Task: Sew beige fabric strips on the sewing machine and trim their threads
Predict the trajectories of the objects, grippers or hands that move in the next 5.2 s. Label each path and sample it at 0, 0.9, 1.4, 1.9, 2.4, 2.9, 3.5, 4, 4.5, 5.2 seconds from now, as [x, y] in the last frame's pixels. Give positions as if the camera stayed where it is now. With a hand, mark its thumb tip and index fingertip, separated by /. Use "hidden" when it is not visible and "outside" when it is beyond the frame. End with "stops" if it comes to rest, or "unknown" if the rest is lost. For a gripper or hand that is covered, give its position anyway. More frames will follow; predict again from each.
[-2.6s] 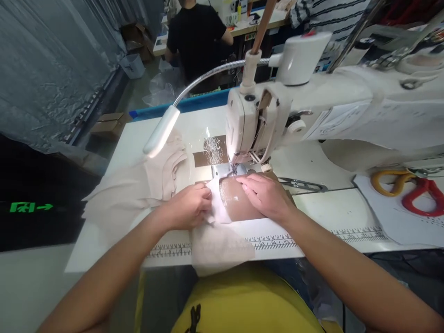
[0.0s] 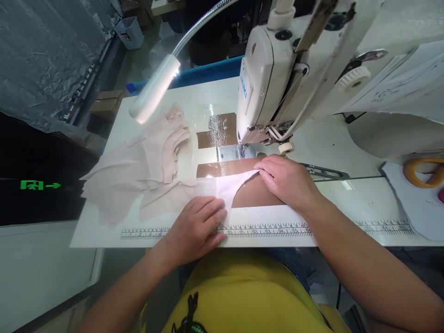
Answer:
beige fabric strip: [205, 191] [200, 191] [196, 191] [195, 191] [195, 191] [195, 191] [200, 188] [228, 206] [217, 224] [212, 206]
black metal thread snips: [325, 172] [288, 189] [252, 199] [254, 205] [255, 203] [256, 203] [280, 195] [279, 190] [247, 197] [230, 185]
left hand: [222, 232]/[229, 213] [220, 232]/[228, 214] [220, 232]/[227, 215] [219, 231]/[227, 215] [219, 230]/[226, 214] [218, 231]/[226, 213] [229, 229]/[232, 209] [234, 185]/[230, 191] [234, 194]/[231, 196] [222, 178]/[223, 183]
right hand: [265, 168]/[254, 171] [292, 193]/[285, 188] [259, 201]/[247, 199] [252, 207]/[242, 197] [250, 205]/[241, 194] [255, 205]/[244, 196] [274, 195]/[265, 184] [265, 187]/[264, 198] [235, 196]/[223, 177] [224, 189]/[219, 166]

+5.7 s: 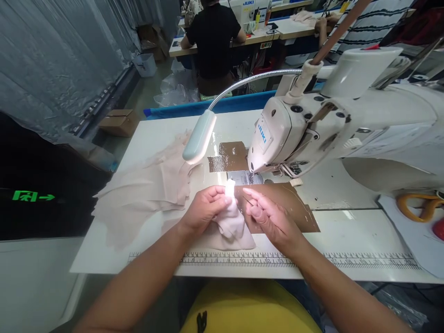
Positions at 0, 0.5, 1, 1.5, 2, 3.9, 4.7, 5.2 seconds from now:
beige fabric strip: [229, 226] [230, 228] [230, 229] [231, 230] [225, 224] [231, 220] [226, 225] [235, 239]
black metal thread snips: [251, 209] [255, 215] [254, 216] [257, 208] [251, 215] [293, 210] stops
left hand: [233, 198]/[232, 197] [234, 201]/[234, 199] [233, 202]/[234, 198] [234, 204]/[234, 199] [227, 193]/[228, 192] [245, 221]/[246, 199] [170, 241]/[179, 231] [231, 232]/[234, 228]
right hand: [250, 208]/[243, 191] [245, 215]/[241, 207] [244, 218]/[242, 210] [248, 207]/[247, 203] [241, 218]/[237, 212] [260, 213]/[254, 194] [307, 241]/[299, 246] [257, 237]/[247, 236]

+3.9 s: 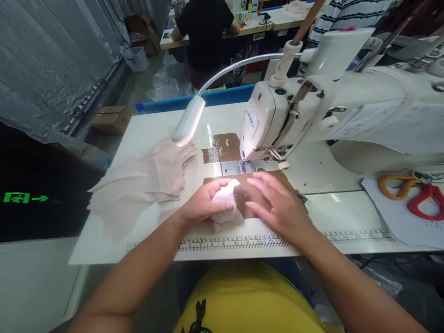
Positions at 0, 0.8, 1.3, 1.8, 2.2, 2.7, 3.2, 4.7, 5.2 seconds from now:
beige fabric strip: [224, 205] [218, 208] [228, 222] [221, 213] [227, 216] [224, 218] [200, 218] [184, 222] [196, 221]
left hand: [237, 204]/[238, 185] [166, 226]/[174, 217] [224, 216]/[227, 213] [233, 222]/[215, 189] [234, 226]/[218, 192] [230, 228]/[218, 194] [240, 257]/[235, 225] [219, 218]/[224, 212] [240, 231]/[224, 190]
right hand: [252, 198]/[246, 181] [293, 218]/[286, 223] [249, 219]/[239, 219] [269, 239]/[255, 226] [266, 220]/[258, 217] [270, 218]/[265, 220] [234, 244]/[225, 214] [230, 222]/[223, 191] [250, 224]/[238, 214]

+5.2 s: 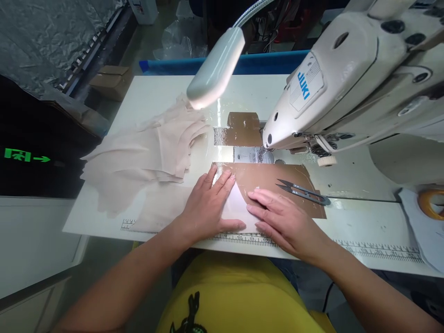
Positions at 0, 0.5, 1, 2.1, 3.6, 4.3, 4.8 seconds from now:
beige fabric strip: [198, 208] [205, 211] [209, 211] [212, 207] [224, 236] [205, 207] [209, 206]
left hand: [247, 227]/[234, 178] [246, 239]/[234, 175] [244, 238]/[233, 173] [237, 260]/[237, 211] [142, 222]/[148, 212] [243, 224]/[245, 195] [242, 239]/[244, 195]
right hand: [260, 221]/[248, 207] [251, 227]/[237, 185] [265, 233]/[250, 185] [284, 251]/[275, 228] [316, 209]/[313, 220] [236, 225]/[253, 187] [255, 219]/[267, 184]

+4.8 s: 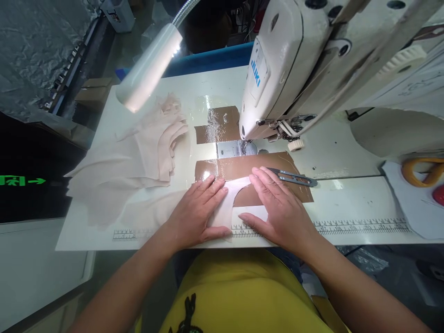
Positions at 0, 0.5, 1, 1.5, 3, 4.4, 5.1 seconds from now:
beige fabric strip: [194, 205] [195, 205] [200, 210] [213, 225] [252, 222] [258, 215] [258, 211]
left hand: [230, 234]/[229, 190] [230, 233]/[229, 189] [221, 226]/[228, 202] [228, 187]/[230, 181] [230, 161]/[226, 169] [237, 168]/[246, 159] [239, 166]/[245, 155]
right hand: [241, 212]/[249, 175] [257, 209]/[247, 193] [241, 236]/[227, 222] [250, 236]/[244, 233] [250, 190]/[248, 198] [261, 176]/[247, 176] [262, 170]/[249, 168]

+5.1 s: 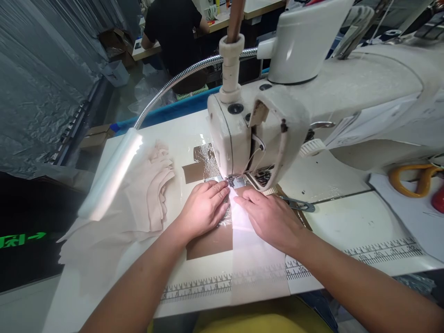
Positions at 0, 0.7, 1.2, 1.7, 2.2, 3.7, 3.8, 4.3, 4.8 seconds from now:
beige fabric strip: [255, 254] [254, 256] [255, 256] [252, 257] [248, 257] [244, 257] [244, 257] [244, 257] [242, 260]
black metal thread snips: [297, 203] [297, 203] [297, 203] [297, 203] [297, 203] [297, 203] [297, 203] [278, 198] [249, 198]
left hand: [228, 205]/[233, 191] [232, 210]/[237, 197] [229, 212]/[235, 202] [230, 213]/[233, 197] [228, 211]/[236, 199] [237, 231]/[237, 210] [237, 231]/[236, 211] [242, 239]/[242, 220] [230, 231]/[240, 223]
right hand: [251, 205]/[239, 203] [255, 207]/[245, 209] [256, 208]/[243, 207] [251, 208]/[240, 205] [253, 207]/[242, 208] [255, 212]/[246, 213] [256, 210]/[249, 215] [298, 207]/[287, 203] [258, 200]/[252, 194]

